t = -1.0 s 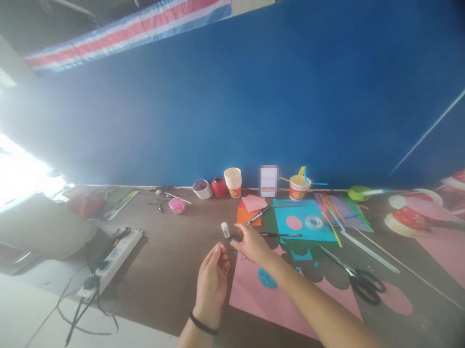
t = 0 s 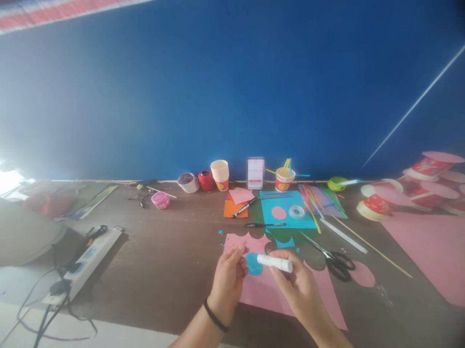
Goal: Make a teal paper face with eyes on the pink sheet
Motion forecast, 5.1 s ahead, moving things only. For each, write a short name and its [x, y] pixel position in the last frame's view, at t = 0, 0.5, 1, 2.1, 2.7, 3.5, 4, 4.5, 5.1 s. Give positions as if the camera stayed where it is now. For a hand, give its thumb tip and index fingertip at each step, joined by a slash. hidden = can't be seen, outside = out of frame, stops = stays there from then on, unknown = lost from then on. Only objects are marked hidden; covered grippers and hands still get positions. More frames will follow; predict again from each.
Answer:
white glue stick: [275, 262] [270, 257] [270, 257] [267, 261] [278, 254] [266, 246] [276, 245] [269, 248] [267, 248]
tiny pink paper eye: [244, 246] [251, 255] [252, 257] [251, 259] [241, 254] [251, 255] [265, 255] [257, 258] [257, 259]
left hand: [244, 244]/[246, 248] [251, 254]/[255, 258] [250, 258]/[257, 258] [251, 258]/[253, 261] [239, 254]/[242, 254] [251, 278]/[256, 257] [251, 288]/[258, 269] [258, 299]/[260, 279] [252, 283]/[258, 272]
right hand: [274, 267]/[272, 260] [267, 263]/[264, 253] [268, 262]/[264, 253] [265, 266]/[261, 258] [272, 258]/[269, 249] [255, 257]/[259, 245] [267, 254]/[268, 245] [262, 257]/[262, 248] [264, 260]/[259, 248]

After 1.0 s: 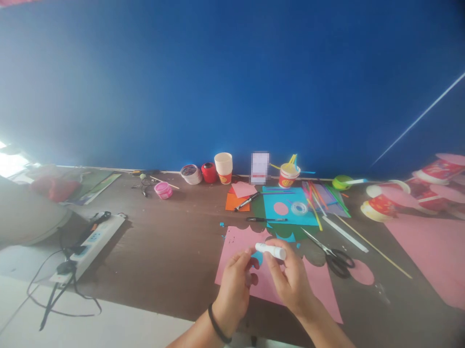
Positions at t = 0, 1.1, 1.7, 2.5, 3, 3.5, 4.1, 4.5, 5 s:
white glue stick: [271, 250] [267, 254] [278, 247] [267, 240] [277, 239] [269, 242] stops
tiny pink paper eye: [253, 249] [251, 252] [242, 246] [252, 248] [266, 248] [257, 251] [257, 251] hidden hidden
left hand: [251, 250]/[257, 250] [252, 250]/[254, 253] [239, 246]/[242, 246] [251, 269]/[257, 249] [250, 278]/[258, 261] [256, 289]/[259, 271] [251, 274]/[257, 264] [249, 270]/[257, 258] [248, 270]/[257, 258]
right hand: [269, 255]/[265, 246] [266, 258]/[262, 251] [273, 251]/[270, 242] [256, 250]/[260, 238] [268, 247]/[269, 238] [262, 250]/[262, 241] [264, 253]/[260, 241] stops

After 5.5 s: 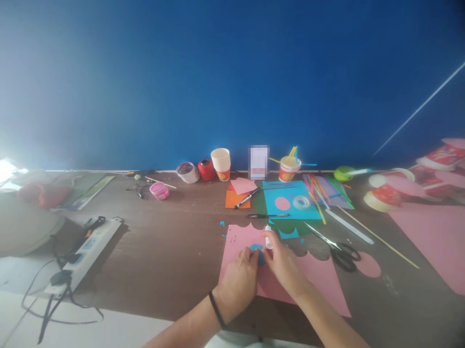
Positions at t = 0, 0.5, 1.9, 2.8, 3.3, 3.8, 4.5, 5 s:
white glue stick: [268, 237] [268, 237] [270, 245] [318, 236] [286, 243] [285, 244] [292, 245] [308, 249]
left hand: [250, 270]/[259, 253] [247, 271]/[260, 256] [248, 271]/[260, 253] [255, 262]/[262, 253] [256, 283]/[262, 283] [262, 285]/[268, 285] [269, 277]/[274, 271] unknown
right hand: [268, 250]/[262, 237] [268, 250]/[261, 236] [274, 259]/[263, 245] [309, 246]/[308, 236] [290, 263]/[277, 247] [290, 263]/[276, 247] [292, 264]/[285, 246] [299, 260]/[298, 248]

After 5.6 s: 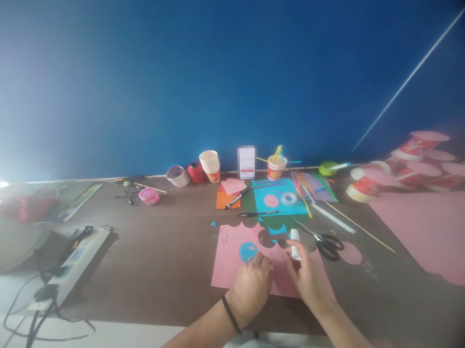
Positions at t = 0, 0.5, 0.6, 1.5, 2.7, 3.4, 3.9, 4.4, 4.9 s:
white glue stick: [295, 245] [295, 244] [295, 244] [276, 271] [276, 276] [276, 256] [275, 254] [278, 251] [268, 274]
tiny pink paper eye: [262, 241] [262, 241] [262, 241] [255, 256] [260, 257] [256, 255] [254, 253] [255, 251] [235, 235]
left hand: [267, 274]/[271, 271] [263, 265]/[267, 267] [261, 266]/[267, 267] [256, 254]/[258, 265] [248, 253]/[259, 259] [256, 255]/[262, 264] [256, 257]/[260, 259] [246, 250]/[253, 251] [244, 253]/[236, 234]
right hand: [287, 255]/[287, 243] [287, 254]/[287, 243] [287, 255]/[287, 243] [277, 275]/[270, 264] [281, 277]/[271, 269] [279, 256]/[273, 254] [277, 252]/[271, 252] [277, 255]/[273, 248] [275, 281]/[266, 269]

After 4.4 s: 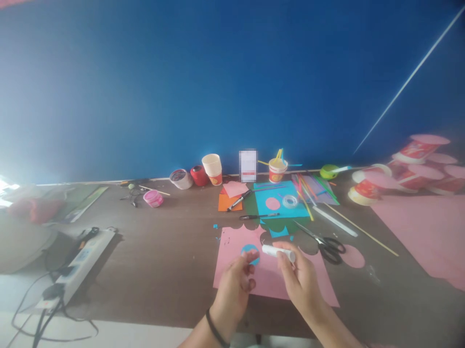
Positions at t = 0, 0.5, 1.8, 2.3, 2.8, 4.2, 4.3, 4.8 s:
white glue stick: [279, 252] [269, 276] [307, 231] stops
tiny pink paper eye: [256, 252] [236, 237] [239, 250] [251, 251] [252, 254] [246, 251] stops
left hand: [247, 251]/[255, 252] [245, 255]/[237, 236] [240, 251]/[244, 250] [251, 257]/[257, 253] [248, 263]/[257, 253] [237, 268]/[250, 262] stops
right hand: [278, 256]/[274, 250] [275, 281]/[267, 270] [304, 234]/[304, 230] [268, 261]/[267, 263] [256, 255]/[257, 261] [254, 247]/[252, 254] stops

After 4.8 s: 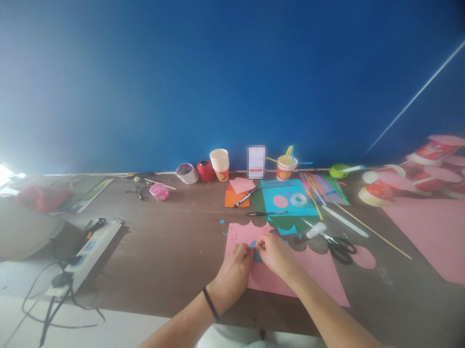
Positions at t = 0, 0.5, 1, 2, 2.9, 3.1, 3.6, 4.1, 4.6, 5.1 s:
left hand: [243, 265]/[258, 255] [244, 261]/[257, 253] [250, 250]/[252, 253] [251, 247]/[249, 252] [251, 245]/[255, 247] [252, 245]/[256, 248] [250, 247]/[255, 248] [247, 248]/[256, 245] [245, 248]/[252, 246] [248, 268]/[244, 274]
right hand: [261, 245]/[259, 250] [268, 245]/[264, 246] [267, 255]/[263, 251] [267, 255]/[263, 251] [267, 254]/[263, 251] [267, 254]/[263, 250] [268, 255]/[260, 249] [269, 255]/[262, 250] [283, 254]/[278, 245] [288, 273]/[286, 277]

